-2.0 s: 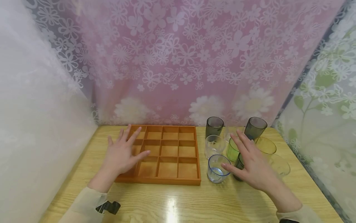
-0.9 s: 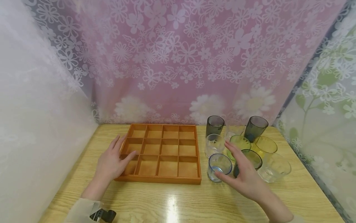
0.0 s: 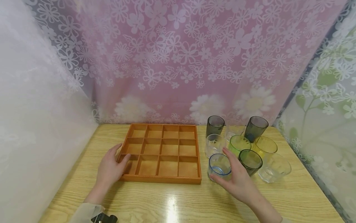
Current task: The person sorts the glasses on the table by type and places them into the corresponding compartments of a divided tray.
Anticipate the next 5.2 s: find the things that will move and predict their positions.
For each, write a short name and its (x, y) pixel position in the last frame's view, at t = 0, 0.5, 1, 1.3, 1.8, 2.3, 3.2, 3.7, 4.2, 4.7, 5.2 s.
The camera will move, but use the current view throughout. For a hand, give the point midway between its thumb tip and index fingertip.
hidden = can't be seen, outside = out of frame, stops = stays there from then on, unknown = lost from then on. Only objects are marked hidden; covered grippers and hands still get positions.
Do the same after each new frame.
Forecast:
blue-rimmed clear glass: (219, 168) (219, 168) (218, 167) (218, 167) (217, 168) (218, 166) (213, 159) (210, 154) (204, 149) (199, 146) (195, 142)
left hand: (130, 149) (127, 149) (125, 151) (124, 152) stops
right hand: (220, 160) (221, 162) (220, 163) (219, 164) (218, 164) (218, 162) (213, 156) (210, 151) (204, 147) (200, 143) (195, 139)

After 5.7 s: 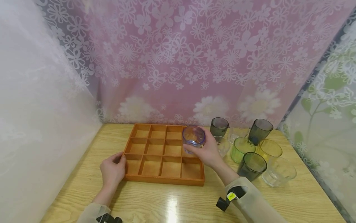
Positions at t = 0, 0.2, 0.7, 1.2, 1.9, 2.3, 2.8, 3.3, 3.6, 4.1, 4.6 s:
blue-rimmed clear glass: (194, 140) (192, 138) (189, 136) (184, 133) (175, 129) (171, 127) (166, 124) (161, 124) (159, 125) (157, 127) (157, 129)
right hand: (194, 136) (192, 135) (189, 132) (185, 128) (177, 124) (173, 123) (168, 121) (162, 120) (161, 121) (160, 123) (160, 125)

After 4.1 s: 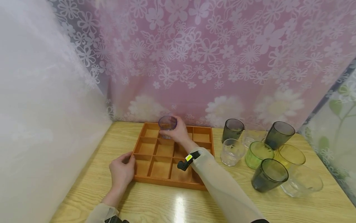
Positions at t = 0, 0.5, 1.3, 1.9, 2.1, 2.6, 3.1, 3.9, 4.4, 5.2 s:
right hand: (170, 123) (170, 125) (181, 124) (195, 128) (201, 130) (226, 134) (250, 137) (272, 143) (276, 148) (277, 155)

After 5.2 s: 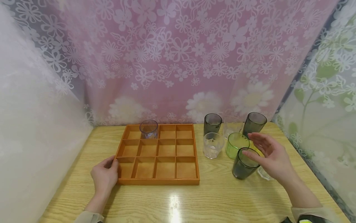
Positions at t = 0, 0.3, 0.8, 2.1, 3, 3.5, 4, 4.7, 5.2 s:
tall dark green glass: (246, 164) (246, 164) (246, 164) (245, 165) (243, 166) (236, 164) (226, 158) (210, 151) (204, 150)
right hand: (249, 143) (250, 148) (249, 154) (243, 162) (241, 162) (235, 160) (226, 154) (212, 148) (205, 147)

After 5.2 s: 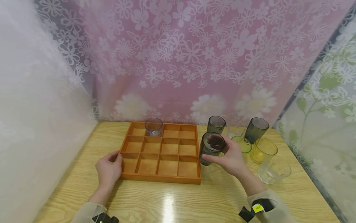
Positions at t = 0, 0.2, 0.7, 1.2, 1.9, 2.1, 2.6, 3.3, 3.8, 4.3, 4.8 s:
tall dark green glass: (212, 148) (210, 147) (201, 145) (194, 143) (182, 140) (177, 138) (173, 135) (162, 132) (155, 133) (152, 136) (150, 140)
right hand: (210, 147) (208, 146) (200, 144) (192, 142) (179, 138) (176, 136) (171, 132) (160, 129) (153, 130) (150, 134) (151, 138)

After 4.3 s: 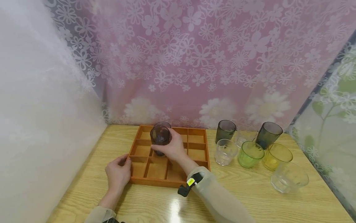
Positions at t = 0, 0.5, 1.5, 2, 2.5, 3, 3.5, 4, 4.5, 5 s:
right hand: (159, 138) (159, 142) (162, 143) (171, 143) (184, 146) (203, 147) (218, 149) (232, 150) (243, 153) (256, 153)

